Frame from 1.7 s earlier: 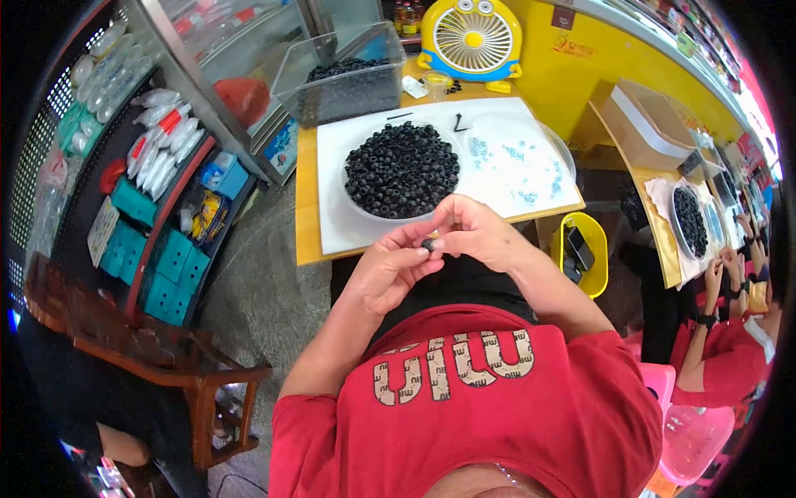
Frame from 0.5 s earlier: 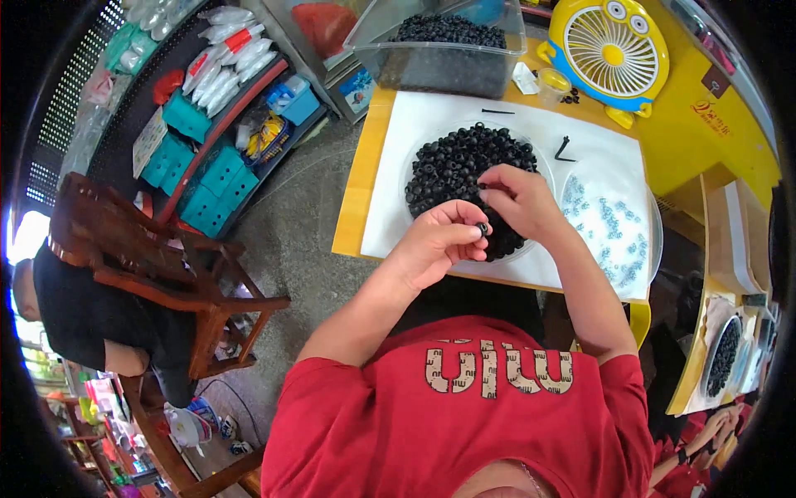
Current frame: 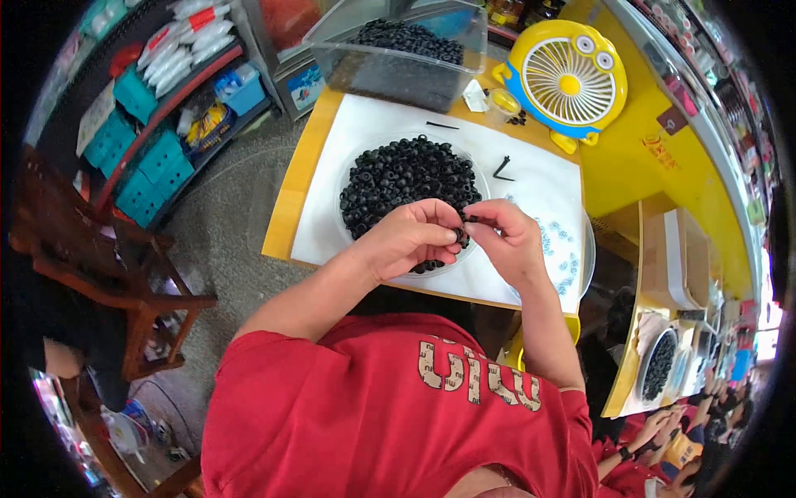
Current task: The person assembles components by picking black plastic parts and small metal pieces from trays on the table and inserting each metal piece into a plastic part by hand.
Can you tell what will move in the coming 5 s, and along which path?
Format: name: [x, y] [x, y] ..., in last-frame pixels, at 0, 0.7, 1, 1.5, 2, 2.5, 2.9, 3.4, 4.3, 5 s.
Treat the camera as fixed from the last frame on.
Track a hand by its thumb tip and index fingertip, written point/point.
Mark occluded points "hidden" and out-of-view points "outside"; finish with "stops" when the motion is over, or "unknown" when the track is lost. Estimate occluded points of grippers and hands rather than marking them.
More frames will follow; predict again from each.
black plastic ball part: [458, 235] [398, 257] [394, 264] [399, 245] [409, 232] [410, 230] [411, 232] hidden hidden hidden
black plastic ring part: [469, 218] [413, 251] [416, 260] [410, 245] [417, 232] [417, 232] [417, 235] hidden hidden hidden
left hand: [453, 232]/[457, 219] [397, 251]/[397, 240] [396, 259]/[396, 248] [400, 244]/[403, 226] [411, 233]/[410, 214] [409, 231]/[407, 212] [408, 222]/[407, 208] [418, 141]/[420, 132] [393, 198]/[398, 189] [393, 208]/[398, 200]
right hand: [474, 225]/[471, 207] [418, 256]/[416, 241] [426, 258]/[418, 248] [419, 241]/[413, 233] [427, 230]/[423, 223] [421, 237]/[420, 217] [431, 240]/[431, 218] [570, 255]/[570, 243] [543, 257]/[543, 250] [549, 256]/[548, 249]

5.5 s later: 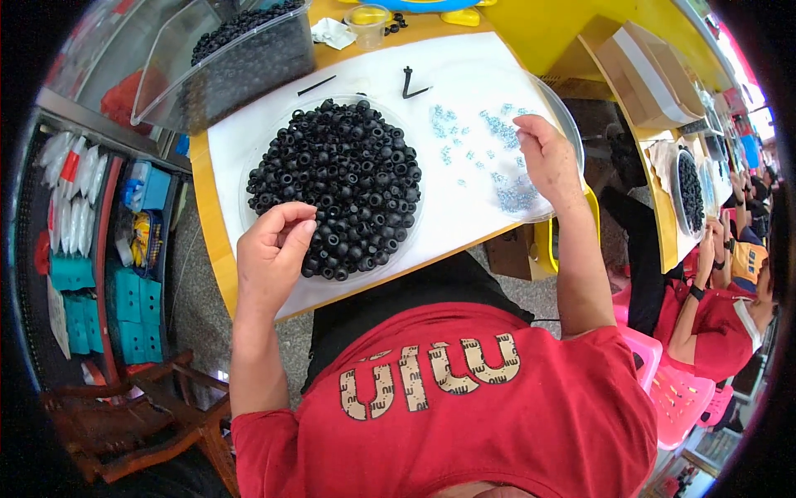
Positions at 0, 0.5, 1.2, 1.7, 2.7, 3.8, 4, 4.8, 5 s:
small bluish metal piece: hidden hidden hidden [510, 157] [408, 203] hidden hidden hidden hidden
right hand: [524, 141]/[515, 133] [520, 154]/[515, 146] [519, 171]/[514, 165] [524, 157]/[519, 151] [422, 200]/[419, 190] [497, 153]/[487, 142] [542, 142]/[535, 132] [536, 171]/[531, 164] [501, 182]/[498, 174]

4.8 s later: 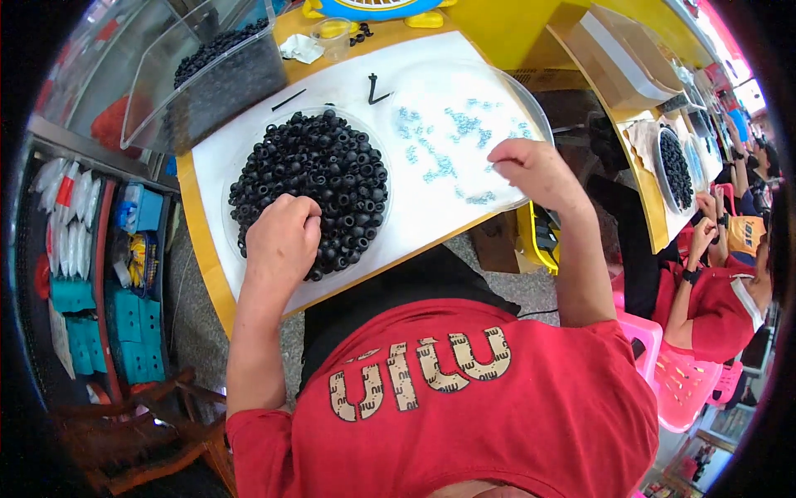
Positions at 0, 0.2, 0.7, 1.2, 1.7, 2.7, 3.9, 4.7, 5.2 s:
small bluish metal piece: hidden hidden [482, 153] [424, 182] [396, 189] [336, 217] hidden hidden hidden
black plastic ball part: hidden hidden hidden hidden hidden [329, 225] [293, 230] [310, 216] [326, 223]
left hand: [317, 220]/[316, 211] [307, 219]/[307, 211] [327, 227]/[329, 214] [341, 220]/[346, 208] [348, 223]/[358, 210] [334, 230]/[327, 201] [295, 230]/[292, 218] [311, 215]/[311, 199] [325, 220]/[310, 197]
right hand: [506, 162]/[500, 155] [473, 176]/[470, 169] [487, 153]/[483, 147] [437, 185]/[427, 174] [410, 188]/[400, 181] [353, 215]/[345, 207] [358, 161]/[345, 160] [339, 190]/[323, 182] [341, 205]/[327, 196]

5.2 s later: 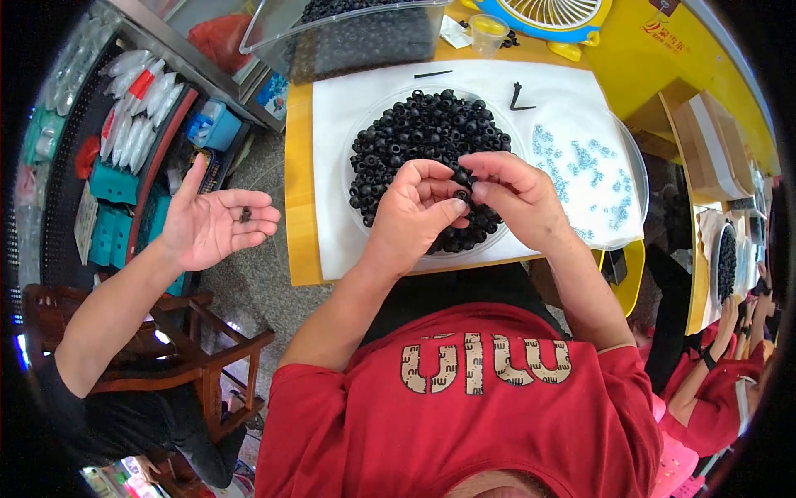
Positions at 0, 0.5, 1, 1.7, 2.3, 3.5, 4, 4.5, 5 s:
black plastic ring part: [470, 181] [458, 196] [465, 202] [472, 208] [470, 209] [471, 206] hidden hidden hidden
left hand: [464, 195]/[452, 168] [461, 199]/[447, 169] [454, 205]/[444, 169] [462, 209]/[446, 173] [464, 213]/[444, 169] [463, 202]/[446, 179] [450, 181]/[452, 160] [331, 8]/[331, 3] [389, 180]/[396, 166]
right hand: [480, 188]/[470, 175] [469, 195]/[462, 186] [478, 199]/[466, 187] [475, 217]/[470, 193] [485, 202]/[477, 196] [476, 218]/[472, 196] [509, 208]/[508, 192] [592, 223]/[585, 211] [580, 214]/[573, 199]

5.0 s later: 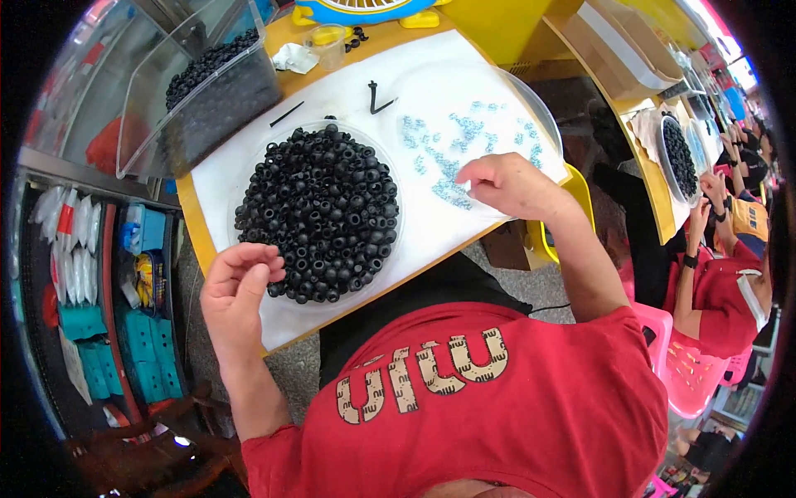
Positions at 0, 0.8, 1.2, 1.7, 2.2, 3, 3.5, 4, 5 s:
clear round tray of small bluish metal pieces: [478, 142] [478, 142] [478, 142] [478, 142] [478, 142] [478, 142] [492, 121] [481, 131] [475, 142]
left hand: [263, 262]/[264, 245] [290, 277]/[290, 263] [291, 280]/[290, 265] [311, 287]/[311, 272] [314, 287]/[315, 272] [306, 288]/[306, 276] [304, 284]/[305, 274] [305, 285]/[307, 274] [311, 283]/[314, 272]
right hand: [483, 190]/[471, 178] [477, 167]/[467, 151] [513, 149]/[506, 137] [465, 153]/[456, 149] [491, 162]/[465, 157] [492, 139]/[489, 130] [553, 127]/[551, 123] [546, 129]/[545, 124] [541, 129]/[543, 123]

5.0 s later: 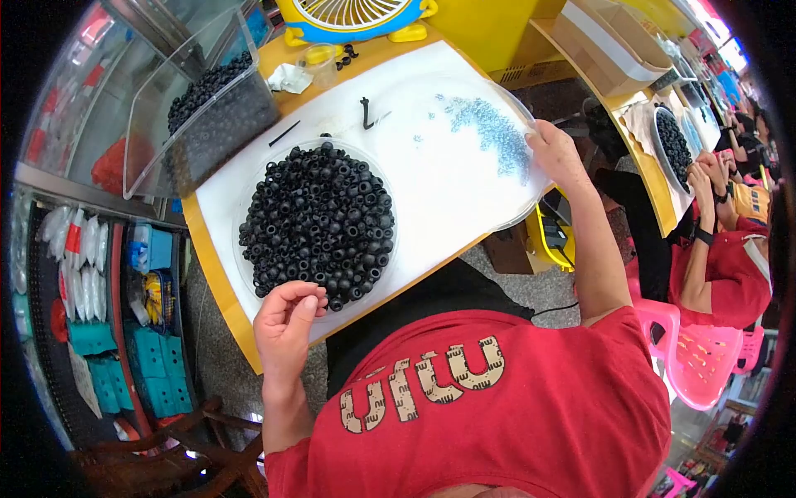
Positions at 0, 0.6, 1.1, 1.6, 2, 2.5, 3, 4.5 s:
small bluish metal piece: hidden hidden hidden [439, 186] [350, 231] [332, 259] hidden hidden
black plastic ball part: hidden hidden hidden hidden [323, 256] [336, 265] [323, 275] [336, 268]
left hand: [313, 295]/[316, 284] [311, 296]/[314, 285] [300, 292]/[301, 283] [311, 222]/[306, 210] [319, 259]/[317, 239] [340, 269]/[323, 239] [324, 277]/[320, 261] [336, 272]/[311, 247]
right hand: [531, 132]/[534, 127] [521, 159]/[520, 152] [515, 161]/[506, 155] [449, 179]/[441, 171] [359, 227]/[351, 219] [349, 255]/[340, 248] [353, 213]/[341, 203] [351, 265]/[323, 249]

